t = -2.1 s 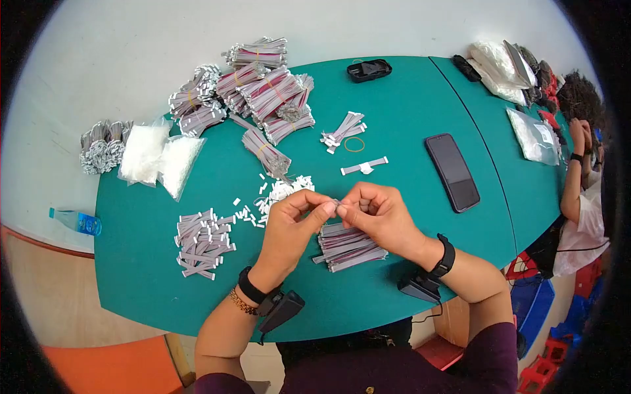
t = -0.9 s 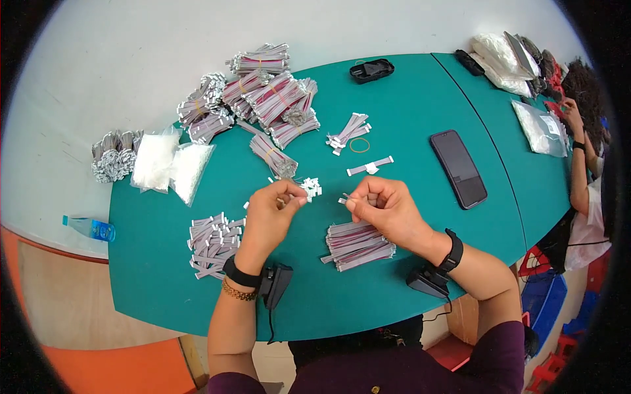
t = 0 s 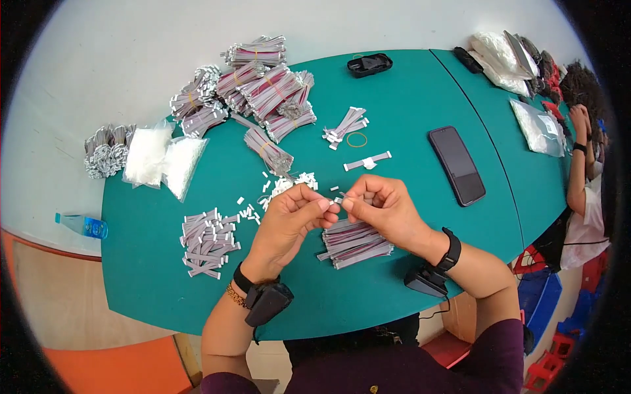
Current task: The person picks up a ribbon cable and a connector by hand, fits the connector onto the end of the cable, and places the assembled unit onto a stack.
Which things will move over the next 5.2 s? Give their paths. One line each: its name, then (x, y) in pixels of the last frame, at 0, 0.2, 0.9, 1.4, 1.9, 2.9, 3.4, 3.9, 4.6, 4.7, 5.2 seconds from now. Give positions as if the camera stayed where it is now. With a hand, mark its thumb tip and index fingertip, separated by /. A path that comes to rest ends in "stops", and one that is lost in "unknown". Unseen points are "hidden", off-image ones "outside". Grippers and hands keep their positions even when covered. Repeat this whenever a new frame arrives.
left hand: (323, 203)/(327, 201) (324, 202)/(331, 199) (321, 201)/(331, 196) (326, 203)/(335, 198) (325, 205)/(335, 200) (328, 206)/(335, 201) (329, 207)/(335, 202) (333, 207)/(334, 196) (334, 208)/(335, 191) (334, 209)/(336, 194) (336, 214)/(336, 200)
right hand: (346, 203)/(349, 206) (347, 201)/(350, 204) (344, 213)/(350, 215) (344, 213)/(351, 217) (345, 211)/(351, 217) (344, 213)/(353, 218) (344, 216)/(352, 219) (345, 213)/(355, 218) (345, 207)/(351, 210) (345, 208)/(350, 210) (342, 212)/(347, 216)

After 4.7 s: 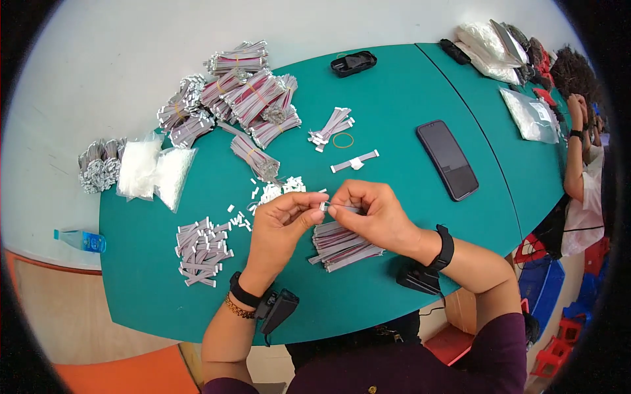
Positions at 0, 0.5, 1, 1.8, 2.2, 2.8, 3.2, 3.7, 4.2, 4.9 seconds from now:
grey ribbon cable: (342, 207) (339, 210) (337, 209) (334, 207) (332, 209) (329, 210) (326, 215) (327, 216) (329, 215) (329, 220)
left hand: (321, 213)/(322, 198) (324, 217)/(324, 203) (324, 217)/(324, 202) (324, 212)/(323, 204) (320, 209)/(320, 206) (316, 206)/(322, 212) (313, 205)/(317, 215) (313, 207)/(317, 216) (318, 209)/(317, 219) (320, 211)/(320, 222)

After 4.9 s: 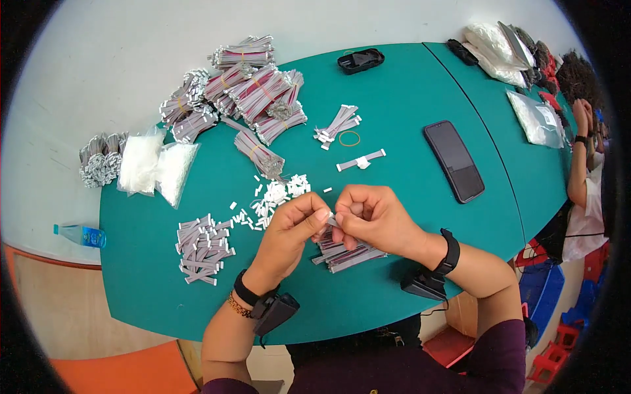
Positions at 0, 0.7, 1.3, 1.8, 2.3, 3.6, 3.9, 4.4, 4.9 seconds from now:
grey ribbon cable: hidden hidden hidden hidden hidden (346, 204) (336, 214) (340, 216) (341, 220)
left hand: (325, 210)/(325, 222) (330, 215)/(327, 223) (328, 213)/(322, 223) (325, 212)/(321, 221) (328, 212)/(321, 221) (328, 206)/(325, 201) stops
right hand: (337, 219)/(343, 223) (337, 222)/(342, 224) (335, 218)/(339, 222) (336, 214)/(338, 220) (335, 217)/(338, 220) (339, 200)/(344, 202) (334, 214)/(340, 216) (335, 210)/(335, 213) (333, 212)/(333, 215)

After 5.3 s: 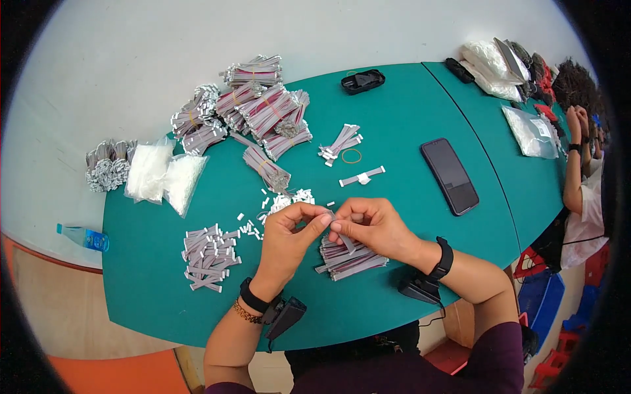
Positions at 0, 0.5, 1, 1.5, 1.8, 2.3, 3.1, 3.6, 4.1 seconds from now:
grey ribbon cable: (342, 231) (343, 232) (336, 218) (338, 218) (334, 218) (340, 213) (343, 209) stops
small white connector: hidden hidden hidden hidden hidden hidden hidden (317, 212) (328, 222)
left hand: (327, 219)/(328, 217) (327, 220)/(328, 217) (328, 219)/(328, 216) (328, 218)/(329, 214) (324, 218)/(323, 217) (325, 217)/(325, 212) (292, 213)/(291, 209) (313, 210)/(313, 208) (321, 217)/(328, 215)
right hand: (335, 225)/(337, 231) (336, 224)/(337, 231) (337, 218)/(333, 222) (338, 219)/(340, 222) stops

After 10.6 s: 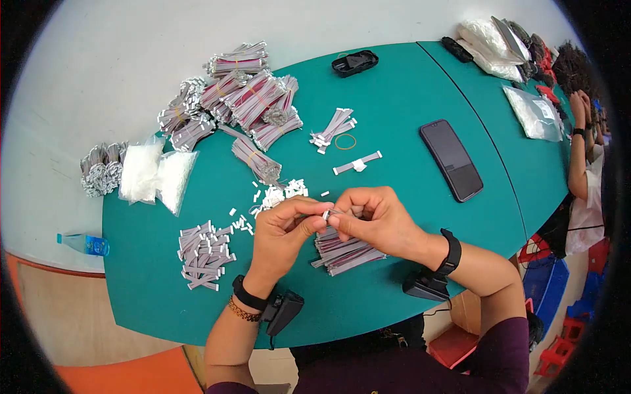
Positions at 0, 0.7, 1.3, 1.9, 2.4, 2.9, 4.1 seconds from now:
left hand: (322, 220)/(327, 205) (323, 213)/(323, 205) (322, 209)/(322, 206) (316, 206)/(321, 217) (317, 207)/(320, 221) (318, 208)/(320, 221) (319, 211)/(315, 227)

